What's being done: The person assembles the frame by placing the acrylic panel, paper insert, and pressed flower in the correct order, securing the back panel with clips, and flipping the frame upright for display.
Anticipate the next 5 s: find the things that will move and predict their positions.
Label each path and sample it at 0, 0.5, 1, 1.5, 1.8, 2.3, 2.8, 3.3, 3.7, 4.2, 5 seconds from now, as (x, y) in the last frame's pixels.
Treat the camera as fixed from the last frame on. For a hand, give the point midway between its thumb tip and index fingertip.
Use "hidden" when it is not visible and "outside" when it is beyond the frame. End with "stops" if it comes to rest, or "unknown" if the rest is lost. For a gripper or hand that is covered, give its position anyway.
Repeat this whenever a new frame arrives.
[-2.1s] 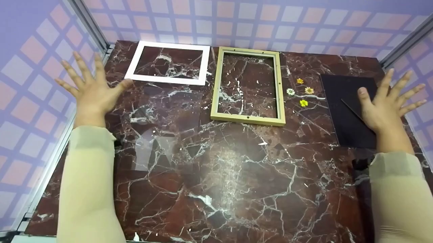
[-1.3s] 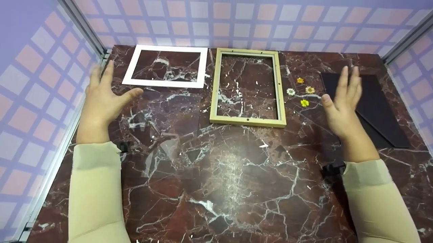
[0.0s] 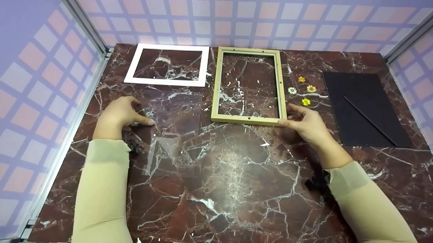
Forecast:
clear acrylic panel: (168, 134) (168, 134) (168, 133) (165, 130) (158, 121) (156, 86) (177, 73) (211, 68) (237, 76) (248, 86) (248, 87)
left hand: (145, 111) (143, 112) (142, 114) (140, 109) (133, 103) (124, 78) (143, 61) (176, 48) (200, 55) (211, 60) (219, 66)

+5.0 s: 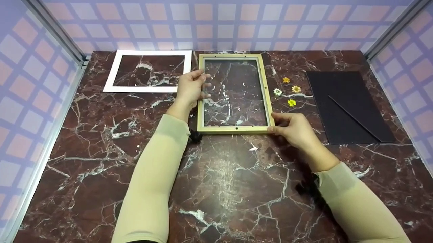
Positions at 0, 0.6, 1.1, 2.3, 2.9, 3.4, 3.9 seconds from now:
left hand: (202, 71) (203, 76) (203, 80) (166, 70) (118, 69) (108, 73) (115, 83)

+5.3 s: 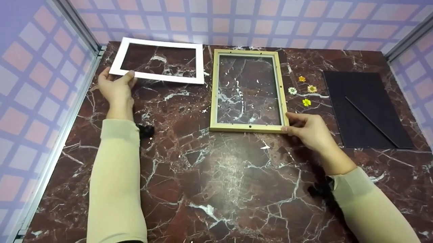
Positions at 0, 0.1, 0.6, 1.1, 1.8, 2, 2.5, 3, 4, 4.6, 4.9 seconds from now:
white paper mat: (160, 61) (161, 59) (166, 59) (165, 59) (159, 51) (170, 49) (195, 54) (219, 65) (239, 92) (245, 94) (246, 94)
left hand: (122, 67) (123, 67) (124, 67) (123, 69) (115, 67) (120, 63) (140, 56) (164, 50) (199, 58) (208, 60) (211, 63)

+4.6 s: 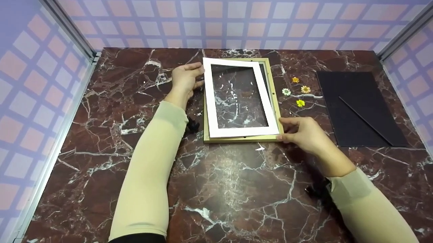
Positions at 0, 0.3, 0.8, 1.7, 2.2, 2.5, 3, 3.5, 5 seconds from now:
left hand: (202, 64) (205, 67) (209, 73) (207, 75) (207, 89) (206, 92) (206, 92) (205, 97) (205, 97)
right hand: (275, 126) (275, 126) (275, 126) (275, 126) (275, 126) (277, 122) (303, 86) (300, 93) (297, 100)

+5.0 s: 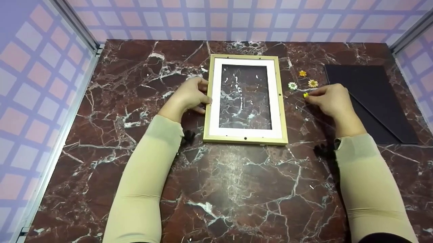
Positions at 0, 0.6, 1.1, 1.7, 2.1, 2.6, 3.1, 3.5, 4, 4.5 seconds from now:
yellow pressed flower: (306, 96) (298, 86) (273, 74) (261, 87) (258, 89) (251, 96) stops
right hand: (304, 94) (296, 85) (271, 76) (260, 86) (257, 89) (251, 96) (253, 91) (264, 82) (292, 65) (309, 68)

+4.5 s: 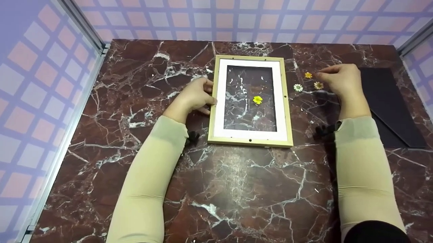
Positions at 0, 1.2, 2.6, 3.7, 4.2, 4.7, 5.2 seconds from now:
pale peach pressed daisy: (319, 85) (317, 84) (316, 84) (314, 85) (312, 81) (307, 73) (290, 73)
right hand: (315, 70) (317, 81) (316, 83) (311, 83) (310, 79) (305, 71) (288, 72)

